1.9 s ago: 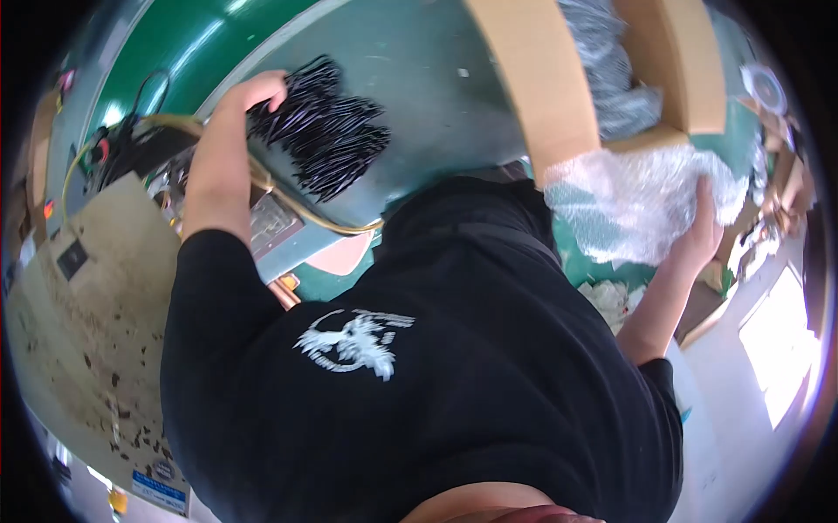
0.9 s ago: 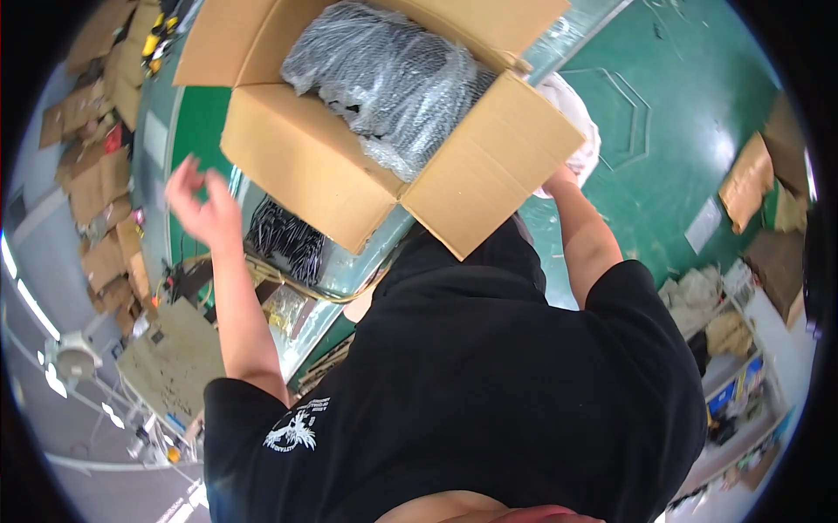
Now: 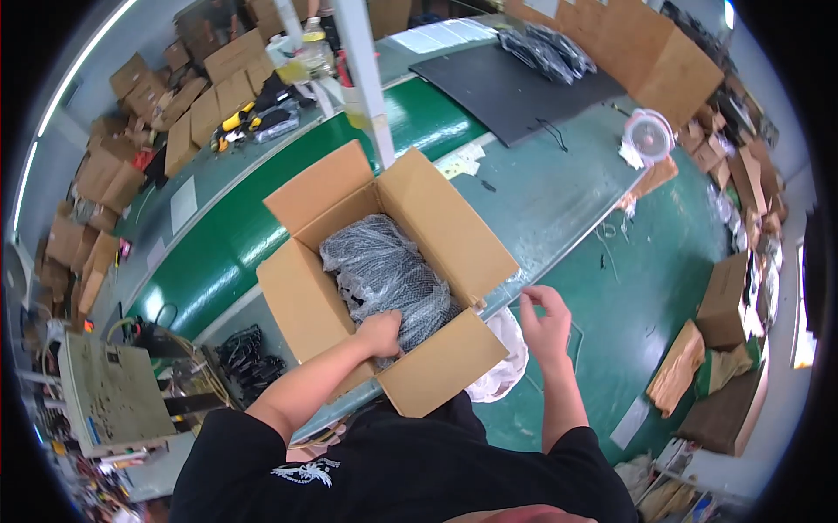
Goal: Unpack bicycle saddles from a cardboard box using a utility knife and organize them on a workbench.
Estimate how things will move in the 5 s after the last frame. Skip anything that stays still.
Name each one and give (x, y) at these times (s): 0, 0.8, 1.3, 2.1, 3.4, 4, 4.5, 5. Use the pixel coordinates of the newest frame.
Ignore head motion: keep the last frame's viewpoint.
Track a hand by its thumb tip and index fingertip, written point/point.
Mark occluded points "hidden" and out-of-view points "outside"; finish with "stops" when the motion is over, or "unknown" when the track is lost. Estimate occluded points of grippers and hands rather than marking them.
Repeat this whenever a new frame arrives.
clear bubble wrap bag: (416, 314) (399, 312) (382, 273) (272, 357) (285, 389) (280, 400) (284, 408) (280, 385)
bundle of black saddle rails: hidden hidden (388, 290) (298, 365) (283, 395) (282, 406) (277, 420) (255, 426)
left hand: (399, 352)/(390, 320) (395, 339)/(399, 329) (307, 307)/(303, 296) (237, 371)/(241, 373) (271, 400)/(268, 403) (280, 425)/(267, 390) (293, 424)/(286, 393) (276, 433)/(280, 393)
right hand: (521, 299)/(523, 292) (423, 337)/(421, 319) (425, 307)/(418, 297) (351, 378)/(339, 366) (329, 410)/(316, 396) (320, 410)/(314, 399) (292, 420)/(299, 415) (281, 341)/(294, 342)

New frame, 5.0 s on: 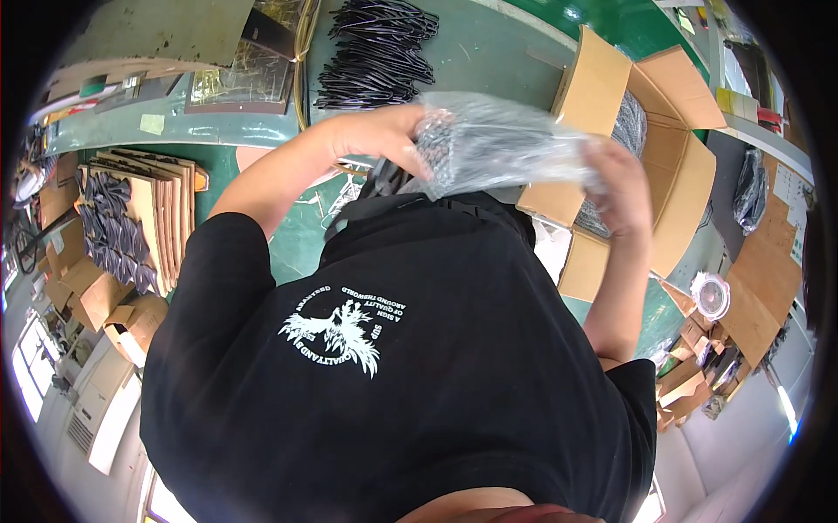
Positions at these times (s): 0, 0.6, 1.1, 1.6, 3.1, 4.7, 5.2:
clear bubble wrap bag: (504, 144) (677, 276) (592, 316) hidden hidden hidden hidden
bundle of black saddle rails: (416, 154) (382, 69) (378, 60) hidden (378, 54) stops
left hand: (425, 180)/(455, 130) (344, 75)/(368, 49) (352, 71)/(364, 36) (575, 119)/(589, 99) (584, 218)/(587, 206) (447, 198)/(443, 194) (461, 194)/(460, 189)
right hand: (589, 137)/(581, 142) (689, 330)/(688, 315) (590, 342)/(588, 347) (511, 250)/(520, 250) (615, 209)/(619, 205) (592, 205)/(588, 215) (577, 205)/(592, 209)

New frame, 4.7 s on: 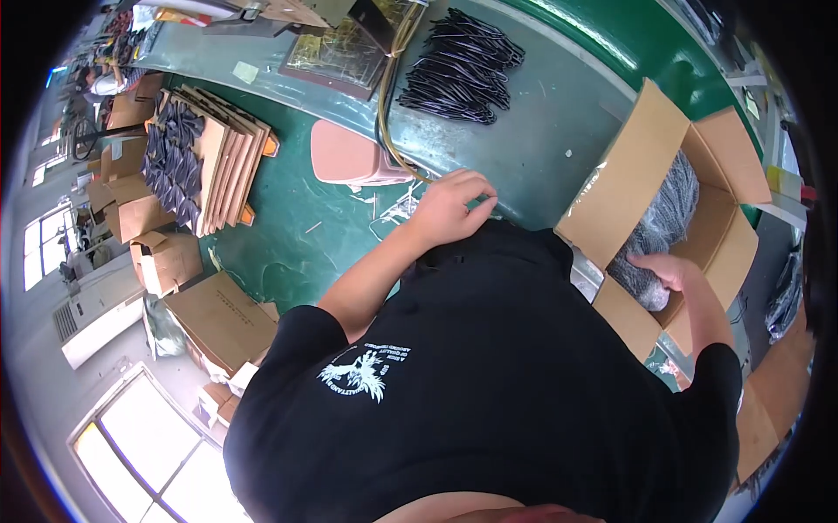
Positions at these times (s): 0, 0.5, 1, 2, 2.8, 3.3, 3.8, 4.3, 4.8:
clear bubble wrap bag: (642, 275) (631, 276) (629, 273) (632, 270) (641, 299) (588, 199) (529, 164) (512, 187) (501, 130)
bundle of black saddle rails: hidden hidden hidden hidden (642, 273) (578, 176) (524, 143) (497, 125) (474, 129)
left hand: (489, 202)/(487, 197) (503, 202)/(504, 197) (514, 201)/(515, 194) (511, 199)/(512, 194) (623, 215)/(624, 196) (568, 128)/(588, 152) (490, 110)/(536, 123) (461, 100)/(515, 122) (448, 90)/(486, 96)
right hand: (629, 258)/(624, 271) (614, 252)/(628, 264) (622, 253)/(628, 259) (610, 256)/(617, 257) (655, 316)/(647, 278) (577, 227)/(587, 192) (556, 68)/(570, 95) (543, 224)/(544, 236) (502, 191)/(518, 174)

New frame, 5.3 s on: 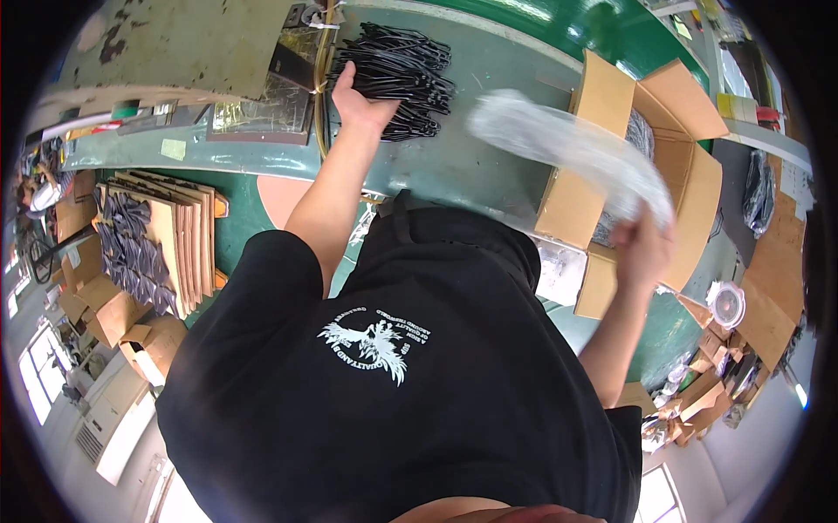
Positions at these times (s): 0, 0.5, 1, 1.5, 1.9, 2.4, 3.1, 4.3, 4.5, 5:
clear bubble wrap bag: (576, 146) (677, 338) (601, 321) hidden hidden hidden hidden hidden hidden hidden
bundle of black saddle rails: (397, 85) (386, 88) (371, 81) (367, 102) stops
left hand: (353, 62)/(373, 49) (350, 62)/(368, 61) (336, 60)/(334, 83) (351, 130)/(334, 134) (341, 248)/(334, 248) (283, 400)/(270, 395) outside (96, 473)/(98, 478) (81, 456)/(84, 462) (55, 420)/(58, 425)
right hand: (637, 204)/(635, 195) (681, 398)/(684, 390) (594, 327)/(597, 329) (534, 264)/(534, 260) (551, 288)/(555, 278) (496, 296)/(498, 282) (351, 243)/(355, 245) (198, 301)/(201, 288) (175, 300)/(179, 289) (153, 263)/(156, 253)

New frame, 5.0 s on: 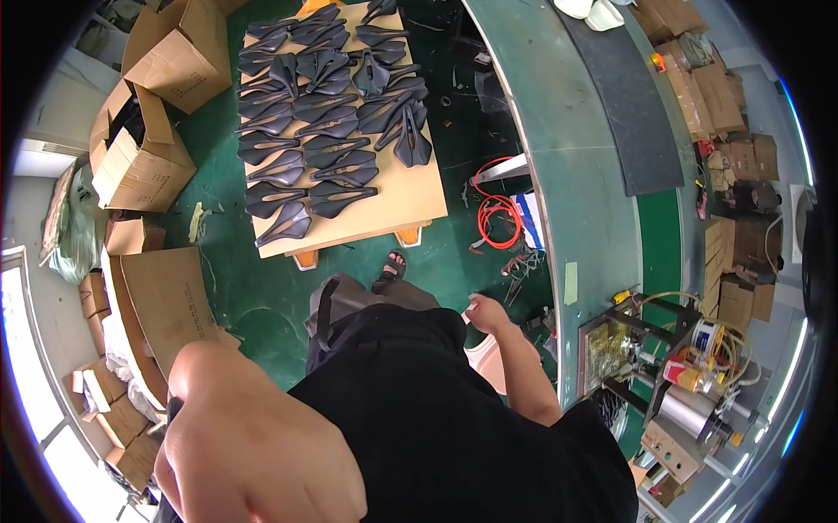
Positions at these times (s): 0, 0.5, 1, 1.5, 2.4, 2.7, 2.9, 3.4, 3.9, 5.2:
cardboard sheet with black saddles: (335, 124) (335, 124) (335, 124) (335, 152) (333, 161) (331, 151) (333, 149) (333, 145) (344, 139) (314, 128)
left hand: outside (219, 151)/(223, 146) (210, 156)/(208, 161) (223, 121)/(232, 135) (237, 128)/(247, 133) (234, 133)/(241, 135) (233, 134)/(240, 136) (225, 144)/(231, 144) (241, 138)/(248, 137) (277, 136)/(274, 154)
right hand: (466, 314)/(469, 305) (444, 231)/(449, 229) (445, 187)/(449, 191) (448, 221)/(438, 224) (464, 202)/(460, 203) (467, 196)/(465, 200) (466, 195)/(463, 196) (467, 200)/(466, 204) (478, 186)/(474, 190) (461, 181)/(480, 192)

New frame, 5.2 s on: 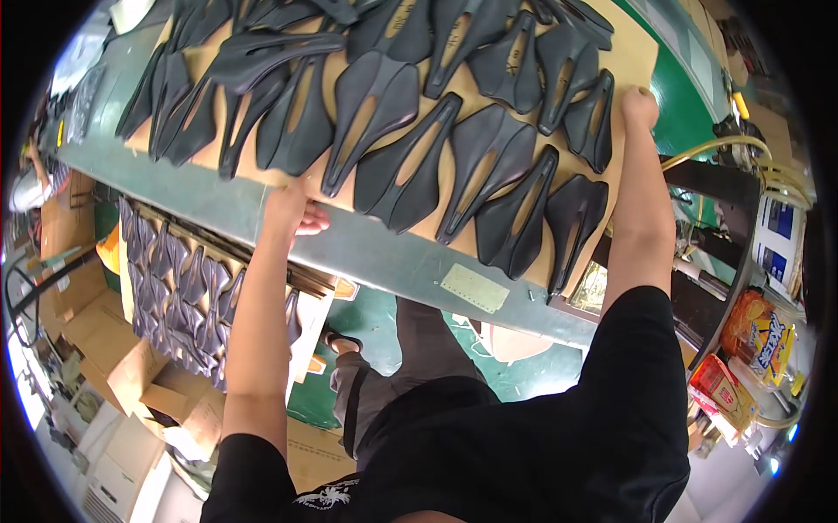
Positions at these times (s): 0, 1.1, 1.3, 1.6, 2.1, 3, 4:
cardboard sheet with black saddles: (386, 98) (314, 207) (314, 207) (314, 207) (314, 207) (314, 207) hidden
left hand: (298, 168)/(314, 200) (305, 491)/(305, 490) (335, 484)/(340, 483) (363, 481)/(367, 477) (314, 485)/(317, 482) (291, 485)/(288, 481) (133, 384)/(140, 385)
right hand: (631, 88)/(639, 92) (363, 420)/(356, 415) (341, 390)/(335, 381) (377, 380)/(375, 371) (403, 418)/(402, 410) (410, 426)/(414, 420) (321, 370)/(324, 366)

